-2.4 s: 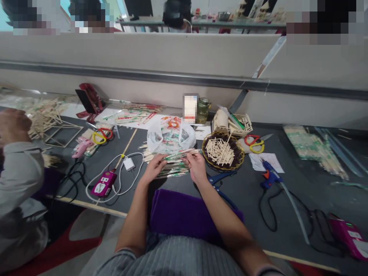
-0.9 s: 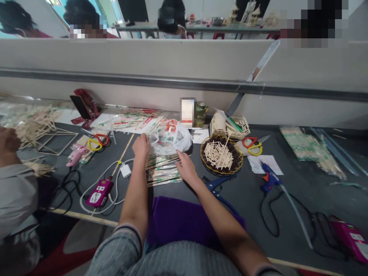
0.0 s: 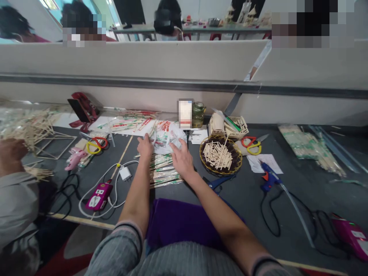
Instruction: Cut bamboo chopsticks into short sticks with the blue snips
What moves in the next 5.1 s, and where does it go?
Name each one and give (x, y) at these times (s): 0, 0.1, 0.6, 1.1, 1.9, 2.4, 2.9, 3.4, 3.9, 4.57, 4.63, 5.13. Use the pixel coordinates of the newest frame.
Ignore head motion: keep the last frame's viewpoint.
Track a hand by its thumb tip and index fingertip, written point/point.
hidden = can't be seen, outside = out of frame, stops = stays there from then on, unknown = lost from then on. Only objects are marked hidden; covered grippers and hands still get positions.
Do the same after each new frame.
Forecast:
white plastic bag with red print: (164, 136) (164, 136) (159, 135) (159, 135) (155, 134) (156, 134) (156, 134) (156, 133) stops
left hand: (150, 140)/(146, 134) (149, 139)/(143, 134) (143, 142)/(141, 139) (146, 141)/(143, 139) (166, 141)/(164, 135) (177, 145)/(178, 136) (164, 151)/(163, 146) (149, 145)/(147, 140) (145, 142)/(139, 139) (145, 148)/(140, 141) (146, 148)/(139, 140) (149, 146)/(144, 134)
right hand: (175, 154)/(171, 145) (173, 154)/(171, 145) (168, 151)/(167, 141) (175, 151)/(167, 145) (171, 149)/(169, 139) (180, 148)/(175, 140) (193, 166)/(186, 161) (186, 171)/(179, 167) (159, 151)/(151, 146) (159, 146)/(158, 146) (158, 146)/(156, 145) (152, 145)/(146, 137)

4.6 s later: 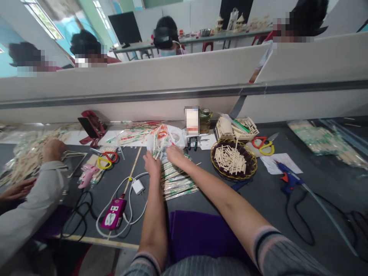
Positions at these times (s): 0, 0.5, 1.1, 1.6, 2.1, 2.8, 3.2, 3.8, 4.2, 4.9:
bare bamboo chopstick: (191, 168) (191, 168) (191, 168) (191, 168) (191, 168) (193, 168) (202, 166) (199, 169) (209, 170) (183, 167)
bare bamboo chopstick: (236, 146) (236, 146) (236, 146) (236, 146) (236, 146) (236, 146) (236, 146) (236, 147) (237, 147) (240, 155)
left hand: (157, 158)/(149, 151) (159, 155)/(153, 145) (160, 156)/(160, 148) (163, 156)/(158, 150) (184, 180)/(184, 178) (181, 171)/(182, 170) (197, 175)/(198, 172) (196, 179)/(194, 180) (208, 172)/(205, 171) (187, 172)/(186, 168)
right hand: (168, 155)/(166, 154) (162, 154)/(155, 147) (169, 149)/(170, 144) (170, 176)/(165, 174) (222, 192)/(214, 187) (244, 203)/(240, 200) (255, 195)/(249, 187) (232, 158)/(234, 154) (244, 154)/(243, 153) unknown

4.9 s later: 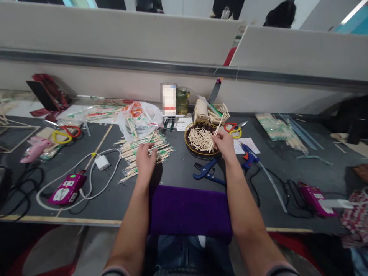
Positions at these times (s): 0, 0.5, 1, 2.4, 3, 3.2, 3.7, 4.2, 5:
bare bamboo chopstick: (150, 141) (144, 148) stops
bare bamboo chopstick: (209, 134) (209, 138) (159, 139) (188, 152) (190, 153) (191, 153) (188, 153) (192, 174) (178, 154)
short bamboo stick: hidden (193, 157) (184, 159) (184, 160) (186, 159) (186, 160) (186, 160) (184, 191) (177, 172)
left hand: (157, 149)/(156, 146) (189, 160)/(192, 157) (168, 147)/(167, 147) (187, 163)/(188, 162) (189, 163)/(190, 161) (190, 163)/(191, 162) (189, 163)/(190, 164) (189, 181)/(192, 186) (181, 159)/(182, 161)

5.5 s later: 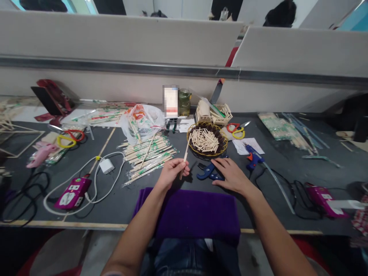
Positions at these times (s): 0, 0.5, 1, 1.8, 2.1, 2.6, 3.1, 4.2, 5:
blue snips: (209, 172) (212, 174) (209, 169) (215, 162) (211, 161) (205, 163) (207, 160) (201, 155) (201, 162)
bare bamboo chopstick: (186, 152) (187, 152) (192, 155) (197, 161) (198, 166) (204, 175) (206, 170) (202, 164) (199, 162)
left hand: (189, 162)/(188, 165) (188, 161)/(187, 163) (191, 164)/(191, 166) (190, 167)/(190, 171) (186, 169)/(191, 170) (188, 172)/(191, 171) (184, 169)/(193, 167) (185, 169)/(190, 168) (189, 166)/(188, 171)
right hand: (213, 181)/(211, 160) (222, 183)/(219, 169) (213, 185)/(211, 167) (209, 184)/(208, 163) (208, 185)/(207, 165) (205, 185)/(205, 169) (202, 183)/(204, 171) (203, 180)/(200, 172) (202, 183)/(199, 176)

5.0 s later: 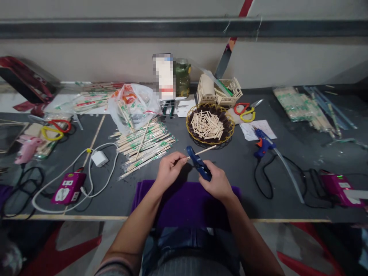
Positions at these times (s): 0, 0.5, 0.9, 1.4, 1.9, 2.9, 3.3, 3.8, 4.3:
blue snips: (200, 164) (197, 164) (198, 161) (201, 161) (201, 162) (201, 161) (200, 161) (203, 158) (204, 175)
bare bamboo chopstick: (199, 153) (197, 153) (196, 151) (197, 150) (198, 151) (195, 149) (195, 149) (183, 149) (174, 148)
left hand: (188, 158)/(186, 163) (187, 158)/(183, 166) (186, 158)/(185, 160) (187, 159)/(187, 159) (188, 158)/(187, 160) (188, 155)/(188, 156) (186, 154)/(188, 155) (184, 151)/(185, 154) (178, 148)/(181, 147)
right hand: (202, 175)/(199, 167) (201, 175)/(198, 168) (202, 173)/(198, 166) (201, 171)/(199, 167) (201, 171)/(200, 168) (201, 169)/(200, 166) (200, 167)/(200, 167) (201, 165)/(203, 166) (207, 182)/(208, 164)

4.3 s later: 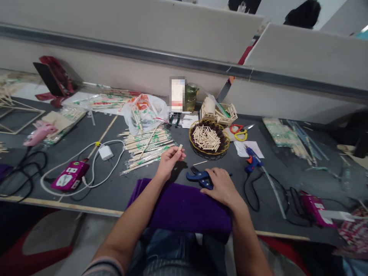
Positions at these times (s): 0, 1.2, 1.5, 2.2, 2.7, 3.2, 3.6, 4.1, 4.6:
bare bamboo chopstick: (179, 150) (177, 157) (179, 159) (179, 160) (174, 151) (179, 151) (179, 151) (181, 154) (183, 155)
short bamboo stick: hidden (180, 165) (181, 167) (181, 169) (181, 160) (181, 152) (181, 152) hidden hidden
short cut chopstick piece: (200, 163) (214, 150) (214, 143) hidden hidden hidden hidden hidden hidden
left hand: (183, 150)/(184, 150) (179, 148)/(177, 148) (182, 150)/(179, 149) (183, 151)/(179, 150) (179, 148)/(179, 148) (184, 152)/(182, 152) (184, 152)/(183, 152) (186, 157)/(183, 149) (187, 159)/(184, 153)
right hand: (202, 188)/(205, 171) (215, 151)/(212, 148) (215, 144)/(212, 143) (210, 150)/(211, 152) (210, 146)/(208, 148) (216, 141)/(214, 142) (219, 138)/(217, 140) (224, 131)/(223, 133) (215, 135)/(215, 135)

